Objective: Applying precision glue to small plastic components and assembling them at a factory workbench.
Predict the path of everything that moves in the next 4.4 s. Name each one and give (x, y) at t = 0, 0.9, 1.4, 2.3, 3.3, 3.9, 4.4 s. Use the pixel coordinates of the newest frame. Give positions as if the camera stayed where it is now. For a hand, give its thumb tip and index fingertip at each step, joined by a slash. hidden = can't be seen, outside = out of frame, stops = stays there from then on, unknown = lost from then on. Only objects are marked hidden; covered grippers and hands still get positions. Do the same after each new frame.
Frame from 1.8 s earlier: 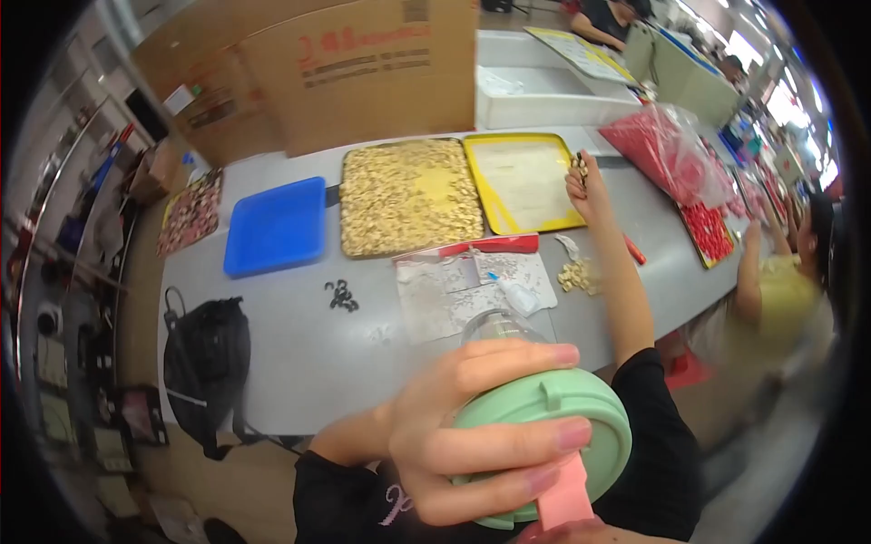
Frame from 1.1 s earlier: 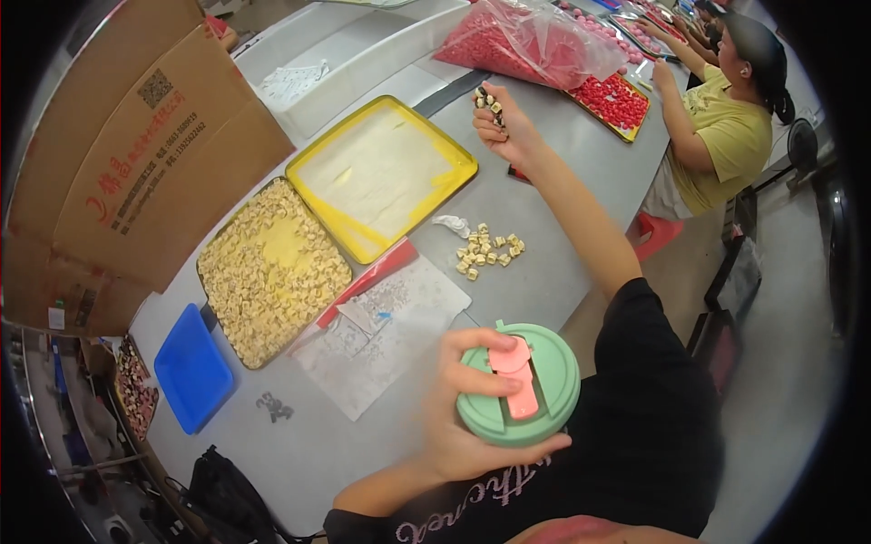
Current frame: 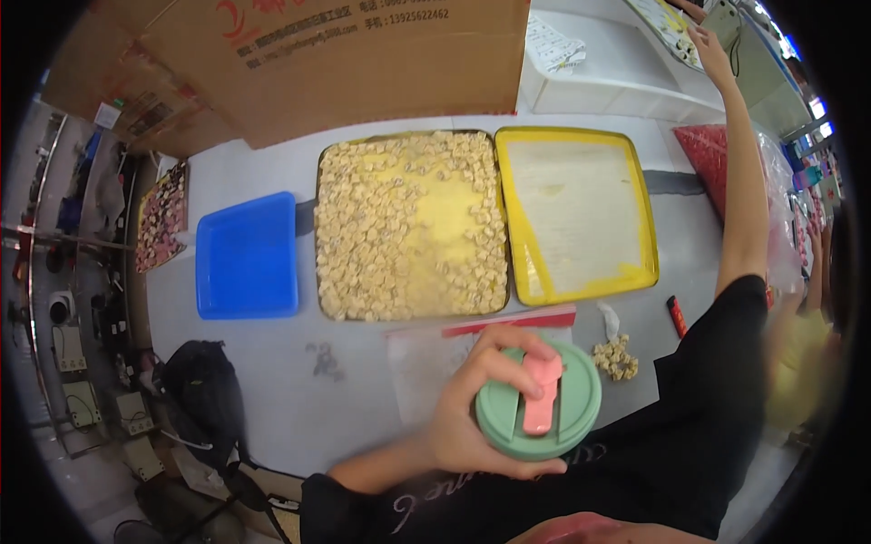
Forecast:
cup with green lid and pink flip tab: (538, 397) (358, 535) (353, 480) (317, 405) hidden hidden hidden
left hand: (556, 465)/(540, 392) (395, 543)/(345, 535) (376, 483)/(336, 473) (327, 395)/(302, 412) (327, 384)/(326, 367) (342, 388)/(343, 372) (393, 472)/(394, 471)
right hand: (686, 29)/(697, 29) (688, 320)/(690, 305) (679, 308)/(679, 297) (680, 291)/(678, 279) (663, 325)/(661, 319) (674, 362)/(672, 361) unknown

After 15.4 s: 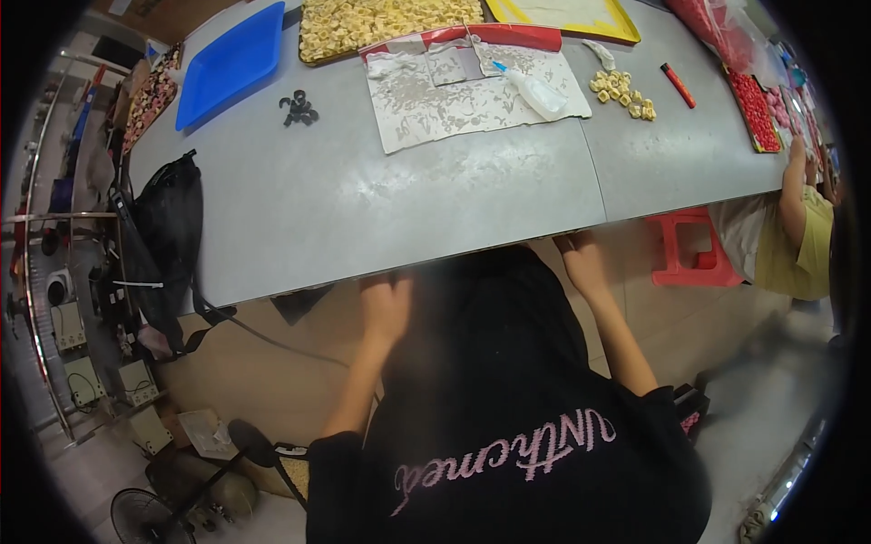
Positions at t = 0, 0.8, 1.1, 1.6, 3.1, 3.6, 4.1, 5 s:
left hand: (411, 272)/(399, 251) (383, 311)/(373, 293) (422, 337)/(412, 324) (399, 368)/(388, 364) (371, 272)/(367, 261) (340, 297)/(351, 282) (300, 233)/(309, 215) outside
right hand: (554, 239)/(551, 224) (551, 275)/(544, 254) (585, 249)/(576, 242) (546, 286)/(545, 272) (567, 253)/(566, 252) (529, 310)/(529, 298) (574, 184)/(558, 184) (509, 96)/(524, 68)

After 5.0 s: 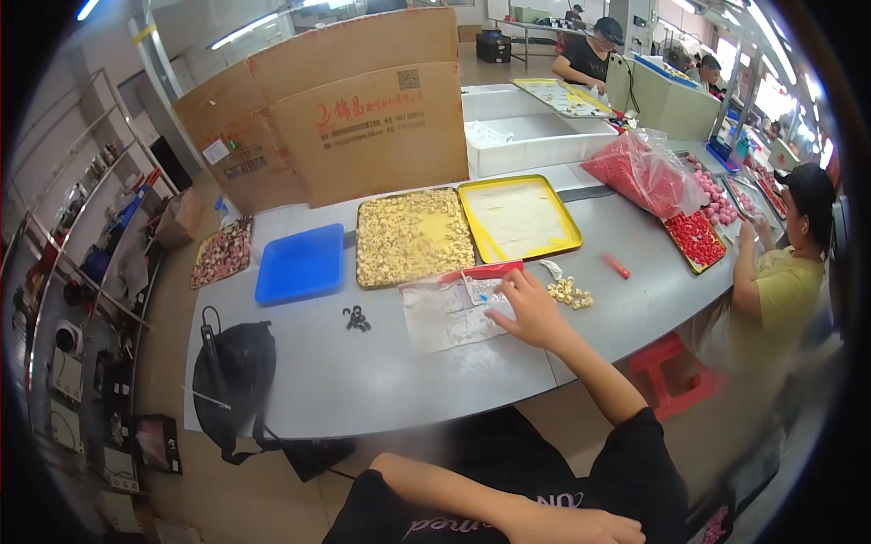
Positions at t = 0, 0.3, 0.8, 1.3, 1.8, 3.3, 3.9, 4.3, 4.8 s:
white glue bottle with blue nozzle: (501, 305) (499, 314) (506, 312) (528, 284) (491, 235) (475, 274) stops
left hand: outside (510, 411)/(525, 403) (337, 322)/(340, 311) (338, 319)/(339, 314) (469, 324)/(470, 318) unknown
right hand: (491, 313)/(500, 293) (505, 332)/(513, 309) (506, 324)/(513, 305) (525, 295)/(527, 275) (502, 220)/(489, 227) (482, 257)/(474, 268) stops

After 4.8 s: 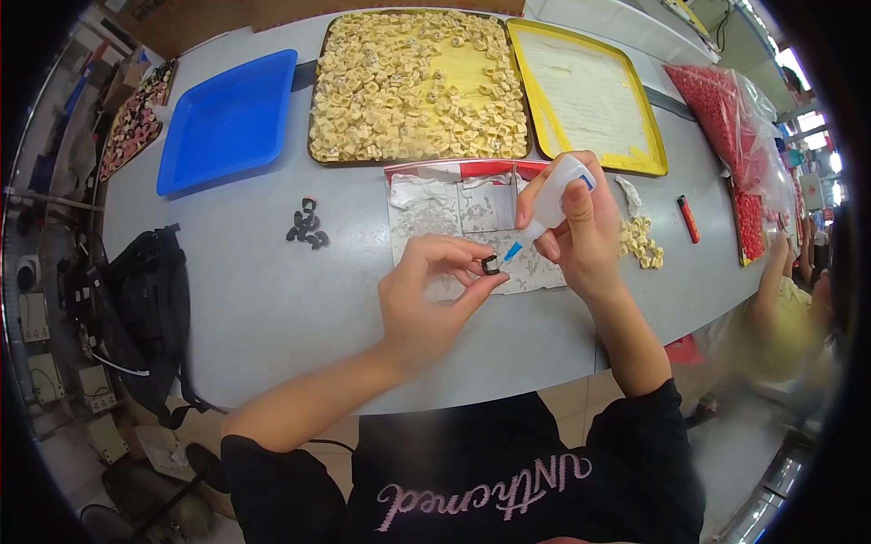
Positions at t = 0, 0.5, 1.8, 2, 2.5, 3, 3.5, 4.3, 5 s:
white glue bottle with blue nozzle: (555, 194) (557, 196) (558, 197) (557, 198) (562, 195) (558, 200) (667, 147) (567, 265) (567, 265)
small black U-shaped plastic piece: (490, 265) (489, 265) (488, 267) (489, 267) (488, 267) (490, 266) (493, 266) (492, 268) (489, 245)
right hand: (582, 176)/(553, 177) (583, 180)/(553, 177) (586, 182)/(562, 177) (582, 183)/(560, 179) (590, 180)/(566, 174) (585, 188)/(562, 179) (692, 148)/(656, 126) (614, 249)/(625, 241) (528, 190)/(534, 172)

